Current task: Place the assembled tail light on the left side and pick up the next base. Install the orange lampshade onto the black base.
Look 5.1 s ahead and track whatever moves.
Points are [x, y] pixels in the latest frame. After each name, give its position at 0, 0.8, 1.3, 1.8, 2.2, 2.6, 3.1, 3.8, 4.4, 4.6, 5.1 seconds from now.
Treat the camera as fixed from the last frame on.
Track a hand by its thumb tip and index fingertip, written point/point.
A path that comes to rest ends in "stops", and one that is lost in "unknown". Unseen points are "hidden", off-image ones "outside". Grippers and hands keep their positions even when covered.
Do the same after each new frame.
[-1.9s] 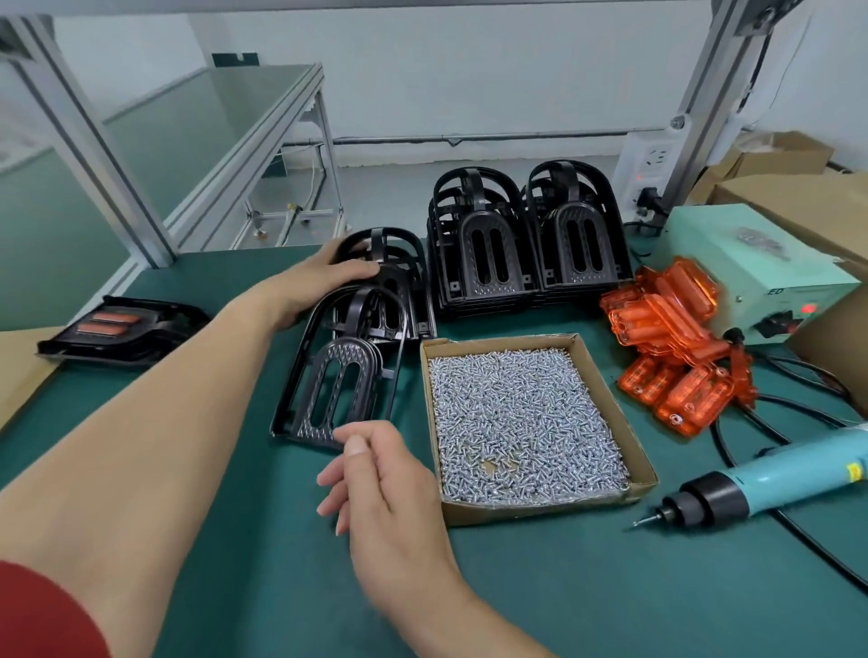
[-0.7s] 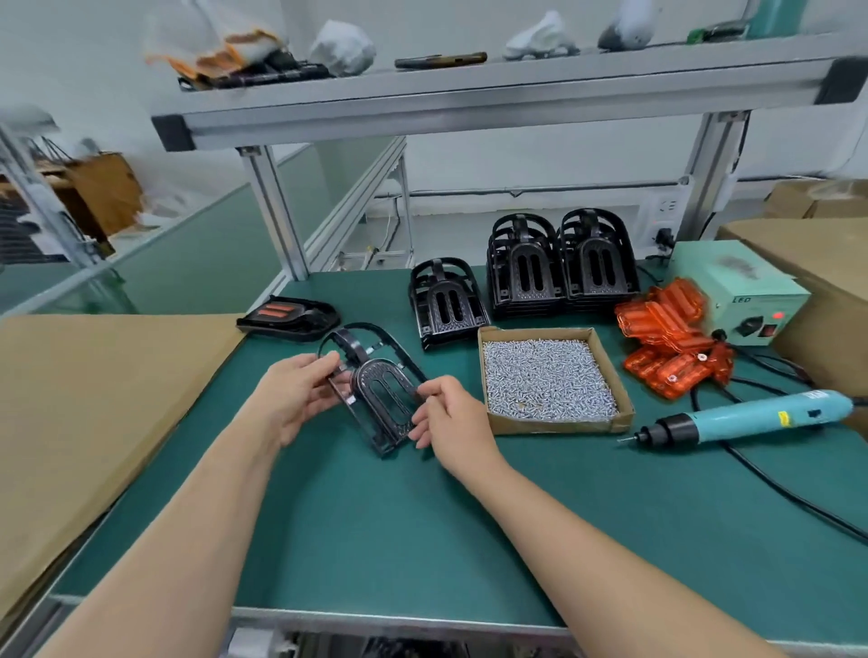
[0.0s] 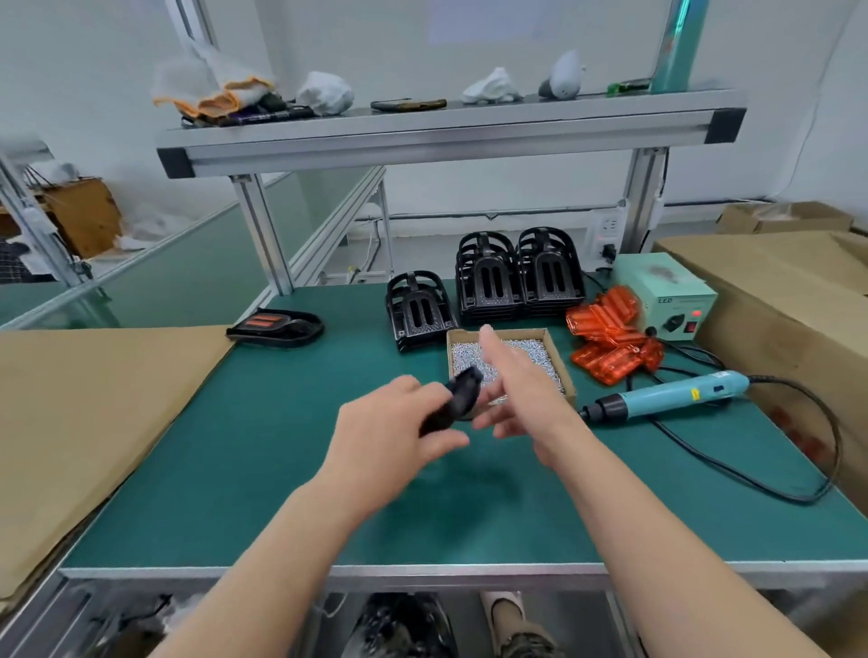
black plastic tail light base: [454, 400] [502, 461] [508, 470] stops
orange lampshade: hidden hidden hidden [587, 329] [585, 332] [526, 378] [503, 416] [498, 422] [489, 426] [491, 411] [480, 414]
left hand: [469, 435]/[437, 408] [488, 493]/[461, 422] [480, 476]/[464, 428] [477, 469]/[465, 430] [476, 467]/[465, 426] [444, 418]/[437, 381] [485, 424]/[502, 378] [486, 435]/[486, 401] [470, 435]/[486, 395] [468, 409]/[465, 365] [478, 438]/[482, 408]
right hand: [476, 328]/[471, 367] [554, 401]/[549, 410] [574, 331]/[577, 292] [599, 336]/[581, 320] [587, 339]/[587, 299] [533, 385]/[521, 350] [516, 420]/[486, 380] [511, 404]/[506, 395] [489, 422]/[492, 400] [490, 404]/[480, 368] [502, 406]/[501, 386]

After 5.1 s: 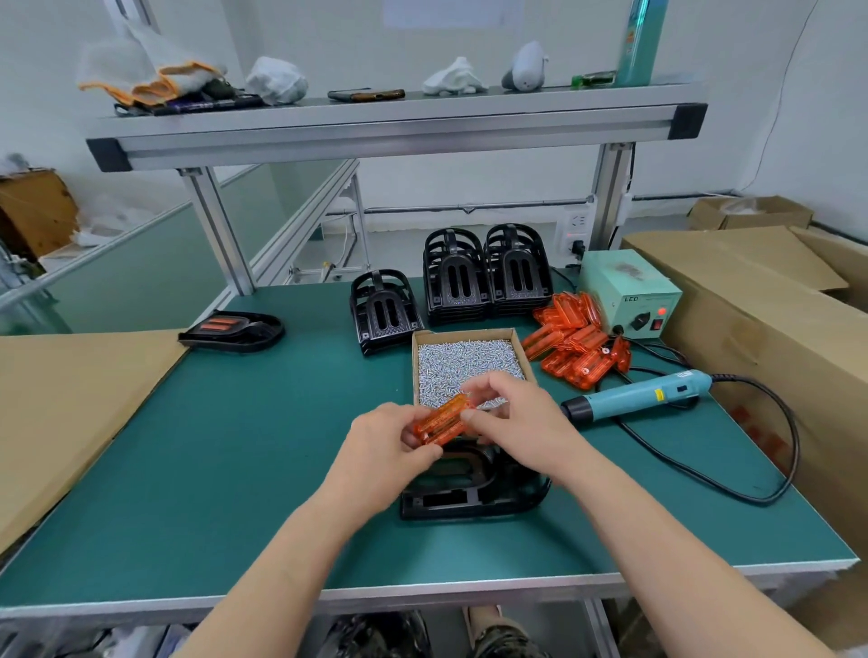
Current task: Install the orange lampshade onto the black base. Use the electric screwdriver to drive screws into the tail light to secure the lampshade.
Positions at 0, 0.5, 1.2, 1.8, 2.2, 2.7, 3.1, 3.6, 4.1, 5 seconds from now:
orange lampshade: [443, 421] [445, 466] stops
teal electric screwdriver: [636, 396] [636, 396] [636, 396] [625, 396] [633, 387] [657, 342] [608, 318] [577, 273] [542, 265] [538, 276]
left hand: [438, 447]/[444, 416] [426, 472]/[432, 435] [425, 466]/[440, 440] [452, 457]/[452, 447] [444, 385]/[454, 373] [458, 386]/[462, 391] [465, 389]/[466, 394] [457, 383]/[464, 375] [454, 390]/[457, 371] [450, 400]/[468, 367]
right hand: [464, 414]/[463, 392] [463, 457]/[464, 453] [461, 459]/[460, 458] [636, 371]/[702, 375] [634, 370]/[678, 390] [672, 319]/[660, 327] [608, 283]/[600, 297] [570, 252]/[576, 266] [533, 252]/[539, 267] [525, 265]/[533, 282]

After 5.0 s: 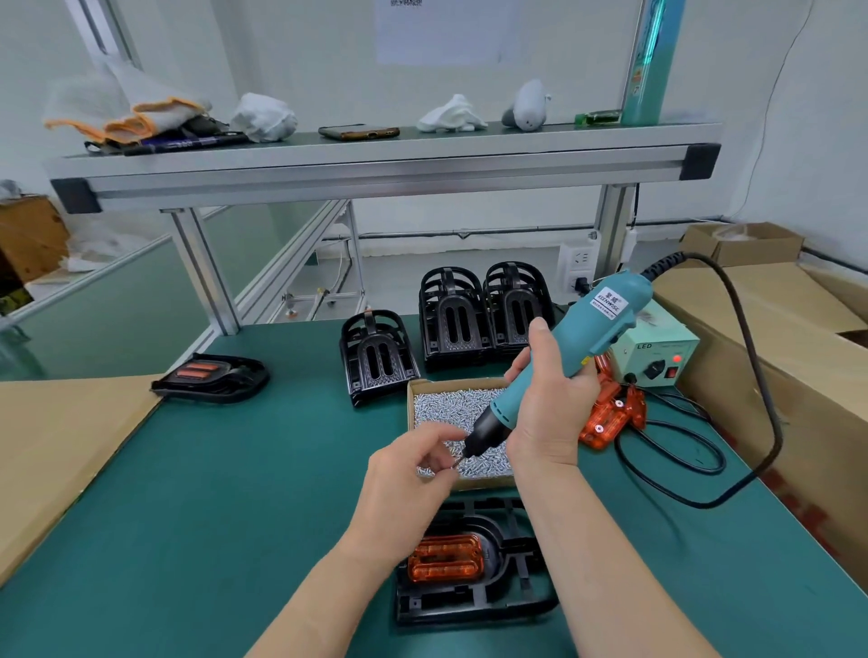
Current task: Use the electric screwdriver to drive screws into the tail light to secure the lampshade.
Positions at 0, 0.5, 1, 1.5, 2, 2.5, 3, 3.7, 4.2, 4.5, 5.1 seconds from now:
teal electric screwdriver: [559, 358] [580, 382] [569, 417] [543, 419] [519, 424] [535, 418] [592, 403] [586, 399] [589, 391] [579, 395] [574, 403]
small silver screw: [454, 465] [470, 508] [488, 552] hidden hidden hidden hidden hidden hidden hidden hidden
left hand: [450, 472]/[471, 437] [450, 511]/[457, 474] [443, 556]/[453, 556] [443, 558]/[456, 553] [439, 556]/[455, 551] [436, 556]/[455, 548] [438, 467]/[445, 470] [453, 451]/[455, 453] [437, 479]/[449, 475] [443, 519]/[449, 494] [451, 523]/[449, 491]
right hand: [533, 322]/[543, 339] [544, 348]/[552, 368] [523, 391]/[528, 412] [498, 400]/[504, 420] [470, 411]/[483, 432] [491, 400]/[497, 420] [557, 365]/[565, 383] [554, 362]/[561, 381] [556, 350]/[565, 369] [547, 348]/[557, 368] [542, 356]/[553, 376]

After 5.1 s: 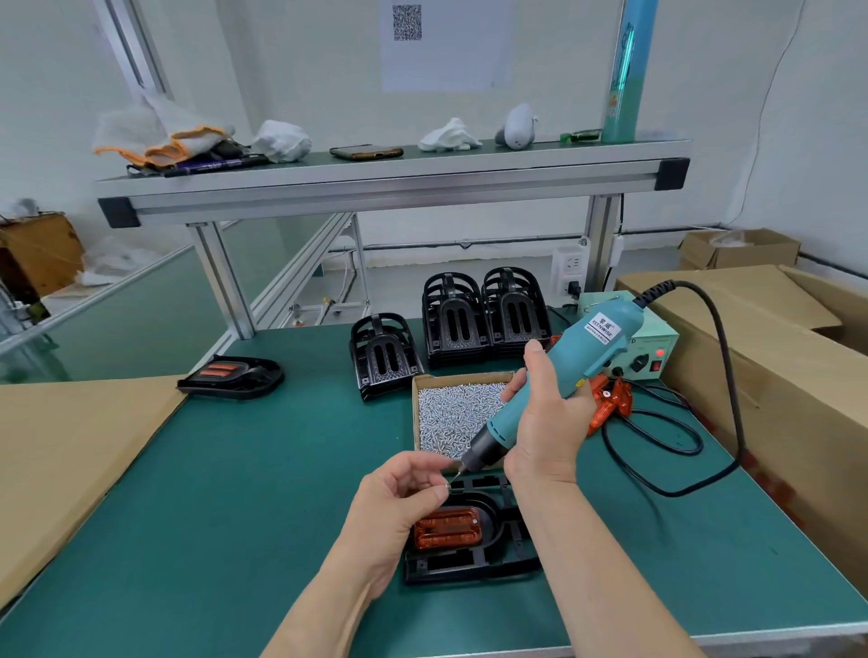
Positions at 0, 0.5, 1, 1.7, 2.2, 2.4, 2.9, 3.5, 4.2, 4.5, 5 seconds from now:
black plastic tail light base: [480, 529] [480, 529] [480, 529] [480, 529] [480, 529] [480, 529] [480, 529] [478, 527] [443, 495] [435, 454] [446, 465]
orange lampshade: [448, 528] [448, 528] [448, 528] [448, 528] [448, 528] [448, 528] [448, 528] [448, 527] [417, 477] [406, 459] [416, 458]
teal electric screwdriver: [555, 380] [549, 395] [528, 396] [470, 400] [452, 399] [437, 400] [499, 374] [618, 431] [614, 425] stops
small silver screw: [449, 480] [449, 492] [436, 507] hidden hidden hidden hidden hidden hidden hidden hidden
left hand: [452, 493]/[450, 465] [443, 502]/[453, 473] [448, 545]/[419, 460] [451, 577]/[398, 454] [452, 573]/[396, 451] [455, 568]/[409, 457] [450, 571]/[397, 455] [457, 576]/[426, 467] [408, 507]/[417, 483] [389, 428]/[396, 405] [402, 421]/[396, 403]
right hand: [529, 344]/[539, 360] [526, 360]/[537, 376] [502, 362]/[507, 385] [436, 383]/[444, 409] [414, 387]/[428, 412] [400, 394]/[415, 416] [458, 353]/[463, 370] [645, 398]/[615, 405] [640, 395]/[616, 402] [635, 394]/[612, 402] [632, 392]/[610, 400]

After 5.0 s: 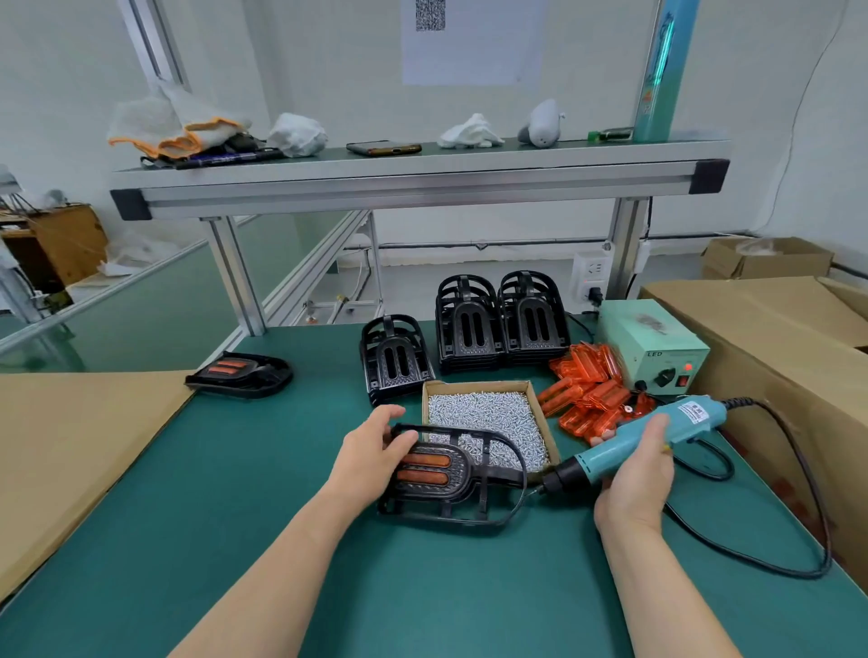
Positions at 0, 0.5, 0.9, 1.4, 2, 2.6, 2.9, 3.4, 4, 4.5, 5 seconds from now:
black plastic tail light base: [454, 476] [456, 477] [453, 476] [332, 418] [249, 369] [237, 373] [238, 375] [234, 378] stops
orange lampshade: [423, 468] [425, 469] [422, 469] [304, 411] [224, 366] [218, 369] [220, 373] [216, 374] stops
teal electric screwdriver: [633, 442] [633, 442] [634, 441] [628, 442] [558, 423] [503, 412] [494, 407] stops
left hand: [411, 430]/[405, 410] [443, 520]/[444, 521] [431, 534]/[430, 539] [307, 450]/[308, 450] [219, 400]/[225, 393] [206, 394]/[210, 389] [219, 404]/[212, 395] [250, 404]/[228, 404] [260, 408]/[215, 396] [321, 383]/[320, 397] [370, 379]/[368, 393]
right hand: [658, 411]/[633, 418] [657, 411]/[634, 419] [657, 410]/[635, 416] [652, 409]/[633, 414] [578, 389]/[559, 394] [481, 415]/[508, 387] [490, 414]/[488, 418] [489, 424]/[511, 394] [459, 425]/[452, 397] [459, 429]/[450, 408] [457, 431]/[444, 413]

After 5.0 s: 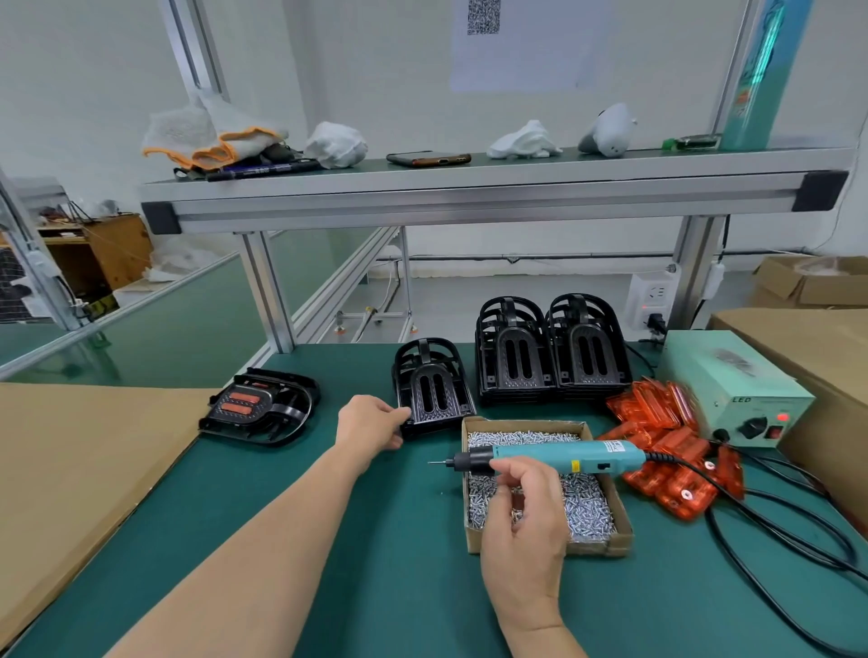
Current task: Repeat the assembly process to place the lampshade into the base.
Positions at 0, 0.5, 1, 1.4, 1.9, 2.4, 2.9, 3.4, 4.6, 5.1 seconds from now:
black plastic tail light base: [433, 384] [419, 390] [417, 404] [423, 486] [515, 636] [525, 657] [531, 642] outside stops
orange lampshade: hidden hidden hidden hidden hidden hidden hidden [629, 426] [523, 576] [512, 572]
left hand: [402, 411]/[400, 426] [375, 425]/[389, 429] [363, 443]/[369, 444] [367, 561]/[366, 548] outside outside [443, 656]/[442, 621] [461, 598]/[471, 561] [511, 639]/[490, 533] [507, 619]/[492, 548]
right hand: [504, 485]/[491, 463] [508, 487]/[493, 464] [510, 487]/[497, 464] [548, 458]/[536, 443] [577, 597]/[560, 550] [576, 607]/[560, 584] [720, 455]/[713, 439] [621, 437]/[609, 429] [550, 581]/[556, 592] [557, 585]/[557, 545]

